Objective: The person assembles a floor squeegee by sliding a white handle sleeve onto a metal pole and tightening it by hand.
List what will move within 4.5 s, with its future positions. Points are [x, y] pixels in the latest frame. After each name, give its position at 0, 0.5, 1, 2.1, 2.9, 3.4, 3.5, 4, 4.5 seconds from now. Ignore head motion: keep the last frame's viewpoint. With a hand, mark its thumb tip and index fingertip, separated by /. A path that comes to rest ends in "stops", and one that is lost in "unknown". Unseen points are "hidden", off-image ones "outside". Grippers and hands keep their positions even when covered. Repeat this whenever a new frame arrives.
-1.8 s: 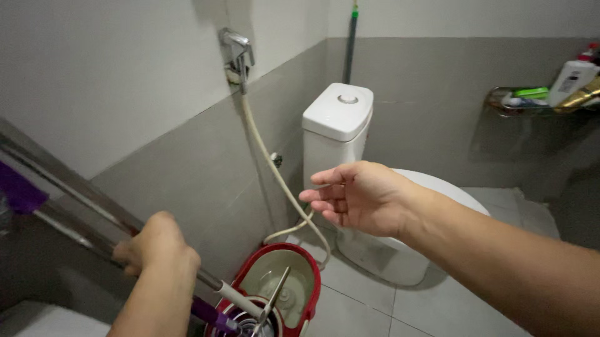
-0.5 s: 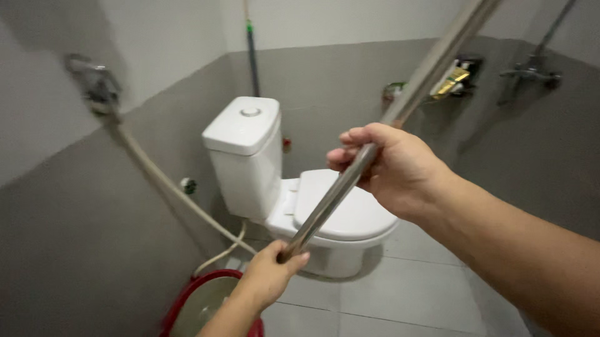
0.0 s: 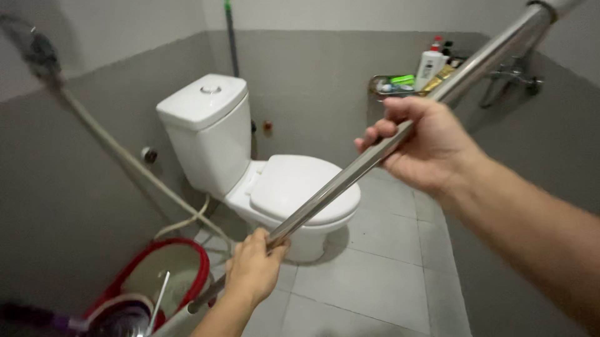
metal floor squeegee with white grip: [314, 204] [330, 280] outside outside outside outside outside outside outside
left hand: [287, 245]/[271, 244] outside outside outside outside outside outside outside outside
right hand: [386, 101]/[395, 109] [437, 108]/[444, 114] [361, 212]/[378, 217] unknown

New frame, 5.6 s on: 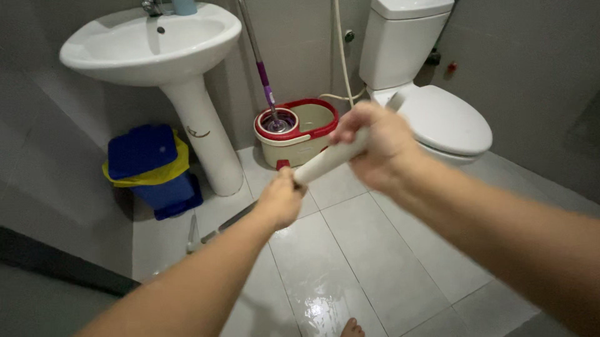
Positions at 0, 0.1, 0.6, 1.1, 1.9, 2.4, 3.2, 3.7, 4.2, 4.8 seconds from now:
metal floor squeegee with white grip: [300, 176] [321, 170] [398, 162] [295, 185] [294, 189] [381, 121] [312, 147] [396, 106] [421, 104] [447, 118]
left hand: [304, 186]/[295, 180] [328, 177]/[316, 175] [395, 181]/[385, 173] [293, 199]/[294, 186] [315, 207]/[293, 179] [399, 169]/[383, 118] [299, 171]/[293, 168] [388, 129]/[378, 122] [409, 131]/[398, 129] [426, 142]/[419, 138]
right hand: [343, 123]/[355, 120] [380, 100]/[392, 99] [550, 34]/[558, 44] [364, 116]/[373, 122] [351, 120]/[364, 127] outside/[495, 9] [374, 75]/[384, 79] [490, 8]/[497, 2] [542, 14]/[557, 11] [568, 43]/[579, 36]

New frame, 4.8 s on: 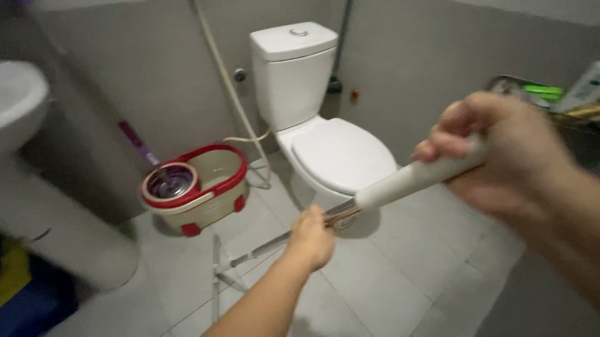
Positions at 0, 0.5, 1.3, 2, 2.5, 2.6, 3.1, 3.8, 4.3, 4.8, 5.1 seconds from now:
metal floor squeegee with white grip: [336, 213] [366, 217] outside outside outside outside outside outside outside outside outside
left hand: [328, 226]/[320, 218] [361, 233]/[344, 225] outside outside outside outside outside outside outside outside outside
right hand: [454, 119]/[467, 111] [559, 68]/[597, 78] outside unknown

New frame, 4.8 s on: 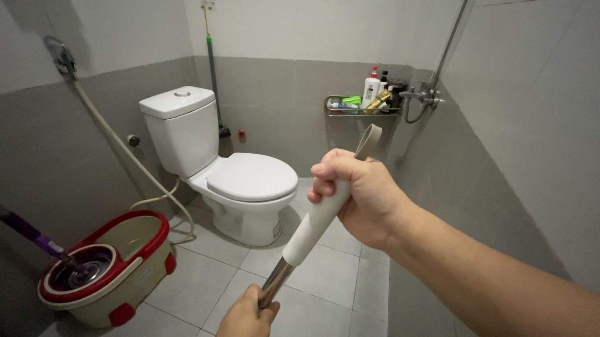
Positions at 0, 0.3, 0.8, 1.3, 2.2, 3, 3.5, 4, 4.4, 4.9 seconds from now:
metal floor squeegee with white grip: [275, 280] [275, 278] [274, 281] [274, 280] [272, 279] [276, 283] [277, 283] [280, 287] [287, 295] [293, 296]
left hand: [271, 306]/[264, 305] [271, 305]/[265, 304] [273, 308]/[264, 307] [272, 307]/[265, 308] [270, 304]/[261, 308] [271, 310]/[263, 307] [272, 311]/[265, 307] [274, 310]/[266, 307] [280, 323]/[273, 311] [289, 319]/[280, 312]
right hand: [315, 167]/[330, 174] [316, 165]/[331, 172] [315, 168]/[331, 174] [314, 166]/[328, 172] [316, 165]/[330, 171] [319, 169]/[335, 175] [320, 170]/[336, 175] [324, 172]/[338, 178] [334, 177]/[346, 187] [351, 188]/[357, 203]

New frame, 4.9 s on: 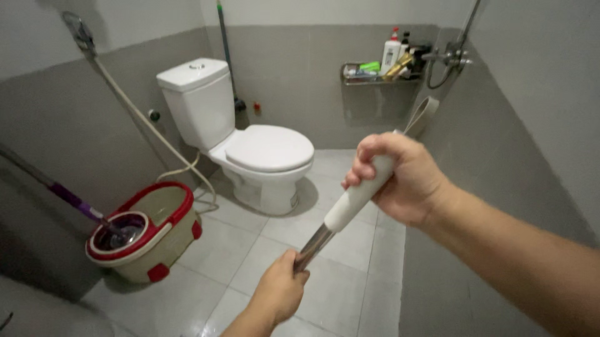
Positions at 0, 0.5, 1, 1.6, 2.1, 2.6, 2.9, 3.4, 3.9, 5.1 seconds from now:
metal floor squeegee with white grip: [311, 248] [324, 247] [369, 201] [235, 317] [310, 239] [232, 284] [192, 313] [276, 182] [259, 181] [306, 172]
left hand: [307, 271]/[299, 266] [318, 266]/[305, 262] [364, 219]/[352, 214] [229, 336]/[217, 334] [307, 259]/[298, 256] [237, 307]/[223, 304] outside [278, 206]/[268, 207] [255, 207]/[248, 208] [297, 197]/[292, 192]
right hand: [366, 144]/[372, 157] [385, 140]/[391, 147] [425, 88]/[437, 94] [294, 250]/[305, 246] [389, 160]/[396, 146] [304, 197]/[307, 180] [249, 242]/[249, 223] [324, 125]/[326, 111] [305, 133]/[305, 121] [351, 142]/[356, 132]

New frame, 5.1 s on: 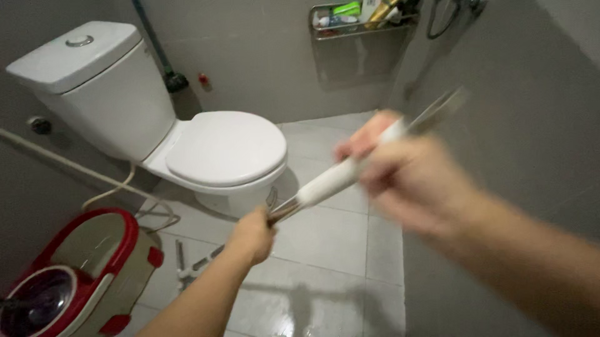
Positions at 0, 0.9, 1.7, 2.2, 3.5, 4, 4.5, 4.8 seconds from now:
metal floor squeegee with white grip: [281, 212] [402, 175] [342, 208] [316, 183] [433, 198] [242, 262] [235, 184] [205, 179]
left hand: [273, 230]/[265, 220] [399, 193]/[379, 193] [338, 223]/[326, 221] [311, 200]/[301, 194] [424, 215]/[403, 214] [250, 272]/[236, 275] [251, 199]/[240, 200] [224, 195]/[212, 197]
right hand: [370, 175]/[382, 154] [585, 85]/outside [452, 159]/[471, 126] [416, 143]/[432, 121] outside [315, 197]/[310, 169] [300, 88]/[295, 56] [264, 76]/[253, 44]

